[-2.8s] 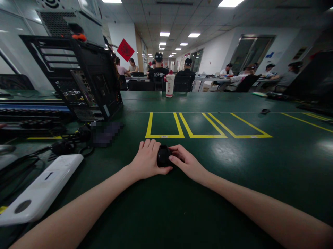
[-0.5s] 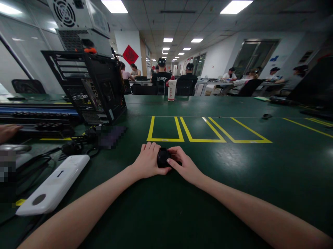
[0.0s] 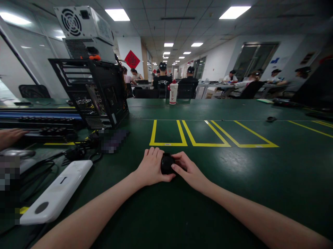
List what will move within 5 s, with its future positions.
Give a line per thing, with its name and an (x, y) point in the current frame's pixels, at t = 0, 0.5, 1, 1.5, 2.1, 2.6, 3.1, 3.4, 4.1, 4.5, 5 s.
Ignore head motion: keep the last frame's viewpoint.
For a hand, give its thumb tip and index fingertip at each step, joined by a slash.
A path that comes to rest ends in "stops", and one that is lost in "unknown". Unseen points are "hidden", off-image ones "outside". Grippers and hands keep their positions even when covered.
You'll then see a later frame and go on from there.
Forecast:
right hand: (178, 166)/(176, 159) (178, 167)/(176, 161) (179, 170)/(176, 160) (178, 171)/(176, 160) (178, 170)/(176, 161) (179, 173)/(176, 161) (179, 173)/(176, 160) (180, 170)/(176, 158) stops

